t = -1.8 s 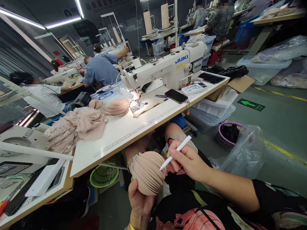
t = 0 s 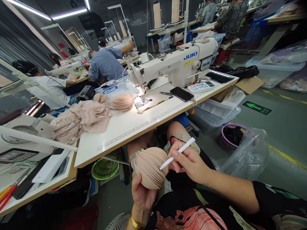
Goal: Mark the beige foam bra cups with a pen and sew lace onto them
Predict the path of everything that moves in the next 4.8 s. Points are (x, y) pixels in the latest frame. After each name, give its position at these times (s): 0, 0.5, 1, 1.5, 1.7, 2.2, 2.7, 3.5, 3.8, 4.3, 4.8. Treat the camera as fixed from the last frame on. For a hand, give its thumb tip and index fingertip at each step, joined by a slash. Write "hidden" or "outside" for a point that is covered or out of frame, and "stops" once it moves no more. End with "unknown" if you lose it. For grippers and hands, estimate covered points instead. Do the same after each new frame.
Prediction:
white marking pen: (177, 154) (180, 152) (179, 153) (177, 153) (177, 153) (178, 156) (178, 158) (185, 173) (181, 162) (175, 155) (176, 156)
fanned stack of beige foam cups: (151, 167) (150, 166) (150, 165) (151, 165) (151, 165) (152, 165) (151, 165) (146, 163) (145, 162) (148, 163) (149, 163)
left hand: (140, 173)/(143, 155) (140, 170)/(141, 154) (139, 170)/(140, 158) (140, 169)/(138, 155) (140, 169)/(140, 154) (140, 168)/(142, 156) (141, 169)/(143, 158) (135, 168)/(139, 156) (136, 168)/(140, 155) stops
right hand: (172, 150)/(173, 160) (175, 148)/(175, 158) (173, 151)/(173, 160) (172, 148)/(173, 158) (171, 149)/(173, 158) (172, 153)/(172, 163) (172, 155)/(171, 164) (174, 175)/(167, 166) (175, 161)/(168, 163) (173, 151)/(168, 159) (171, 154)/(167, 162)

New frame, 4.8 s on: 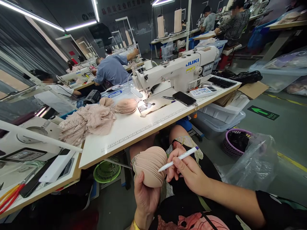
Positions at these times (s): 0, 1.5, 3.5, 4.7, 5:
white marking pen: (178, 159) (177, 160) (159, 107) (160, 100) (160, 100)
fanned stack of beige foam cups: (151, 166) (152, 167) (124, 89) (122, 87) (122, 87)
left hand: (140, 170)/(143, 159) (143, 170)/(147, 159) (120, 83)/(118, 82) (116, 108)/(119, 110) (114, 109)/(119, 110)
right hand: (173, 157)/(170, 165) (172, 157)/(171, 167) (157, 110)/(154, 109) (135, 112)/(132, 112) (136, 112)/(133, 111)

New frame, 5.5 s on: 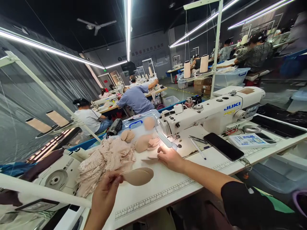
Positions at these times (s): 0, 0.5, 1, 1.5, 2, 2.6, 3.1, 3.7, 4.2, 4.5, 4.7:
stack of beige foam cups: (146, 143) (146, 143) (146, 142) (144, 144) (144, 144) (144, 144) (144, 144) (152, 150) (147, 154) stops
small stack of beige foam cups: (153, 160) (175, 169) (174, 169) (167, 172) (167, 170) (158, 186) (176, 170) (173, 170) (176, 171) stops
small pile of beige foam cups: (138, 176) (145, 178) stops
left hand: (122, 176)/(123, 174) (143, 154)/(139, 147) (150, 150)/(152, 150) (145, 183)/(150, 179) (144, 177)/(144, 172) (149, 183)/(150, 184) (130, 163)/(127, 154) (151, 156)/(151, 142) (141, 162)/(140, 150) (141, 163)/(140, 160) (139, 164)/(137, 168)
right hand: (161, 158)/(162, 161) (178, 155)/(174, 153) (177, 161)/(170, 153) (166, 179)/(160, 162) (174, 166)/(172, 165) (164, 173)/(165, 177) (182, 160)/(184, 161) (167, 162)/(163, 159) (159, 155)/(153, 148) (159, 155)/(155, 151) (161, 158)/(155, 154)

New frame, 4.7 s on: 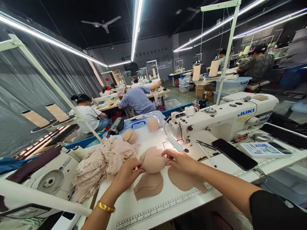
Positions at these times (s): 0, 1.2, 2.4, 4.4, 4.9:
stack of beige foam cups: (153, 160) (152, 157) (153, 160) (151, 157) (154, 168)
small stack of beige foam cups: (184, 178) (175, 175) (187, 181) stops
left hand: (145, 169)/(142, 173) (141, 170)/(139, 163) (140, 162)/(147, 152) (133, 145)/(132, 148) (131, 177)/(134, 176)
right hand: (169, 163)/(163, 158) (172, 165)/(169, 166) (168, 165)/(164, 162) unknown

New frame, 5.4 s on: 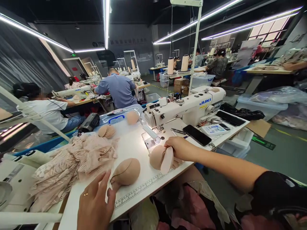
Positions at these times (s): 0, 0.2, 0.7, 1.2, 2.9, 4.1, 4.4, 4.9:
white marking pen: (177, 138) (177, 138) (177, 138) (177, 138) hidden outside outside outside
small stack of beige foam cups: (162, 158) (163, 157) (170, 157) (160, 170) hidden outside outside outside
left hand: (111, 187)/(113, 172) (155, 186)/(153, 169) (161, 148)/(158, 143) (155, 198)/(159, 195) unknown
right hand: (169, 150)/(165, 150) (177, 153)/(175, 154) (174, 154)/(167, 143) (161, 165)/(154, 157) (178, 142)/(173, 138) outside/(208, 218) outside outside

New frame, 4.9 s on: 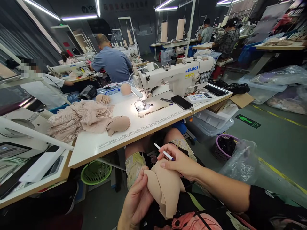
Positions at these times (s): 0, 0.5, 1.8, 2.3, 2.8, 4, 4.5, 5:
white marking pen: (164, 152) (163, 157) (159, 150) (167, 142) (156, 142) (166, 140) (170, 156) (176, 148)
small stack of beige foam cups: (165, 187) (163, 189) (161, 186) (166, 161) (166, 182) (159, 178) stops
left hand: (148, 174)/(147, 170) (148, 171)/(147, 172) (154, 161)/(155, 162) unknown
right hand: (160, 165)/(161, 153) (159, 170)/(160, 156) (158, 167)/(154, 151) (161, 146)/(158, 145) (163, 144)/(158, 146) (161, 149)/(160, 146) (165, 167)/(166, 158) (172, 161)/(169, 154)

